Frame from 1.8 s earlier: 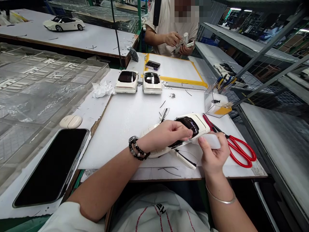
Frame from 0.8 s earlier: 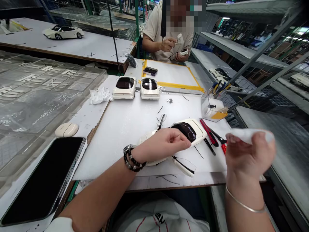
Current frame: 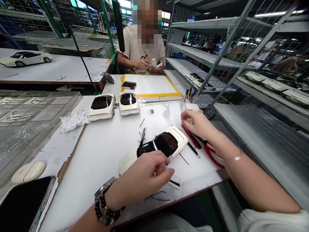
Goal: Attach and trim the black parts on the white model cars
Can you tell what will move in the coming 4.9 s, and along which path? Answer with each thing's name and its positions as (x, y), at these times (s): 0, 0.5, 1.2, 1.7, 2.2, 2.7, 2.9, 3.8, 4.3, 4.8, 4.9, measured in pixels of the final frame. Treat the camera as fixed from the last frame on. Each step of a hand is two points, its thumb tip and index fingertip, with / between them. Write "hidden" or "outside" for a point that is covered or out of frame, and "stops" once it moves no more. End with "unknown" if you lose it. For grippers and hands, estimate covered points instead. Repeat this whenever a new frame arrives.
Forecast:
black metal tweezers: (193, 149) (197, 142) (231, 164) (197, 165) (196, 166) (194, 168) (194, 168) (194, 169) (192, 170) (179, 154) (177, 154)
left hand: (173, 170)/(157, 177) (170, 167)/(155, 174) (170, 169)/(156, 177) (169, 171)/(154, 179) (168, 172)/(155, 179) (168, 178)/(165, 168) (174, 187)/(165, 167) (174, 187)/(164, 165) (174, 185)/(164, 166) (168, 182)/(162, 171) (168, 182)/(163, 172)
right hand: (183, 122)/(181, 120) (197, 156)/(195, 159) (219, 160)/(223, 163) (192, 162)/(195, 165) (192, 163)/(195, 165) (187, 165)/(192, 168) (187, 166)/(191, 168) (187, 167)/(191, 169) (185, 167)/(190, 171) (175, 159)/(177, 158) (172, 158)/(173, 157)

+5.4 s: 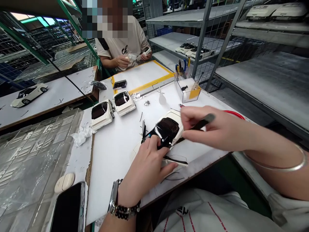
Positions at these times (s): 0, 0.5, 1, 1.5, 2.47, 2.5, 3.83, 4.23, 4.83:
white model car with open doors: (162, 133) (158, 135) (161, 132) (168, 134) (158, 136) (158, 136) (160, 138) (153, 139) (154, 142)
black metal tweezers: (194, 128) (201, 84) (207, 71) (248, 122) (200, 137) (200, 137) (104, 205) (177, 142) (201, 147)
left hand: (175, 164)/(169, 155) (167, 152)/(165, 152) (167, 151)/(167, 150) (164, 150)/(163, 146) (156, 145)/(157, 149) (157, 145)/(157, 148) (157, 144)/(158, 148) (165, 147)/(165, 144) (164, 146)/(165, 148)
right hand: (185, 133)/(192, 133) (197, 86)/(197, 75) (200, 76)/(197, 69) (217, 121)/(228, 109) (181, 141)/(181, 135) (181, 141)/(180, 135) outside (160, 169)/(160, 172) (182, 161)/(193, 152)

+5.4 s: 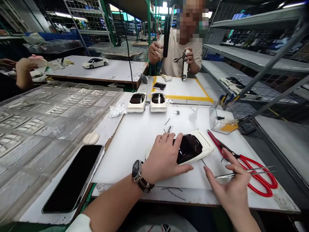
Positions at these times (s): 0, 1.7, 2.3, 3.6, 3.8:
white model car with open doors: (182, 148) (141, 131) (130, 155) (170, 140) (169, 140)
black metal tweezers: (244, 173) (171, 124) (155, 193) (186, 150) (184, 145)
left hand: (193, 169)/(183, 136) (147, 147)/(138, 142) (135, 169)/(112, 149) (152, 149)/(152, 123) (153, 149)/(154, 124)
right hand: (206, 169)/(226, 170) (159, 135)/(164, 129) (151, 208)/(143, 198) (181, 152)/(183, 151) (179, 148)/(183, 149)

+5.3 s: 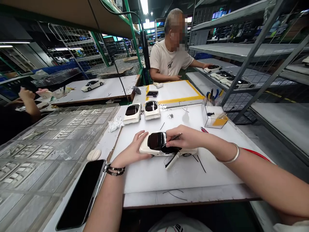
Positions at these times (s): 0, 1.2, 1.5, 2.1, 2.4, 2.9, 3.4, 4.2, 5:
black metal tweezers: (173, 139) (178, 152) (176, 146) (178, 139) (185, 143) (183, 142) (180, 140) hidden (167, 130)
right hand: (167, 145)/(171, 145) (173, 154)/(175, 154) (170, 150)/(174, 151) (170, 144)/(174, 144) (177, 139)/(181, 144) (177, 138)/(182, 142) (172, 139)/(178, 138) unknown

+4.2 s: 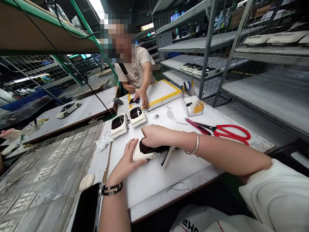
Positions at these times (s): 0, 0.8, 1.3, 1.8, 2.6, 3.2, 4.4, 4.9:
black metal tweezers: hidden (153, 131) (160, 137) (161, 136) (163, 138) (167, 141) (183, 145) (177, 121)
left hand: (145, 158)/(139, 139) (146, 158)/(139, 139) (147, 158)/(140, 139) (147, 159)/(139, 139) (148, 159)/(140, 139) (148, 159)/(140, 139) (155, 151)/(156, 152) (148, 157)/(151, 159)

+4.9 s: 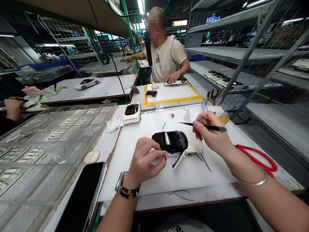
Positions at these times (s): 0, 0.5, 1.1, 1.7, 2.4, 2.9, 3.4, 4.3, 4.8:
black metal tweezers: (204, 126) (177, 115) (176, 109) (176, 111) (199, 121) (200, 147) (196, 146) (197, 144) (195, 141)
thin black strip: hidden (170, 165) (170, 165) (171, 165) (174, 164) (174, 154) stops
left hand: (163, 154)/(167, 157) (166, 162)/(170, 165) (167, 162)/(170, 165) (167, 162)/(170, 164) (169, 161)/(173, 163) (172, 163)/(176, 165) stops
right hand: (193, 122)/(198, 123) (171, 116)/(174, 117) (170, 111)/(173, 112) (170, 111)/(173, 112) (188, 122)/(195, 122) (190, 151)/(200, 149) (183, 149)/(194, 149) (185, 148)/(195, 148) (183, 146)/(193, 144)

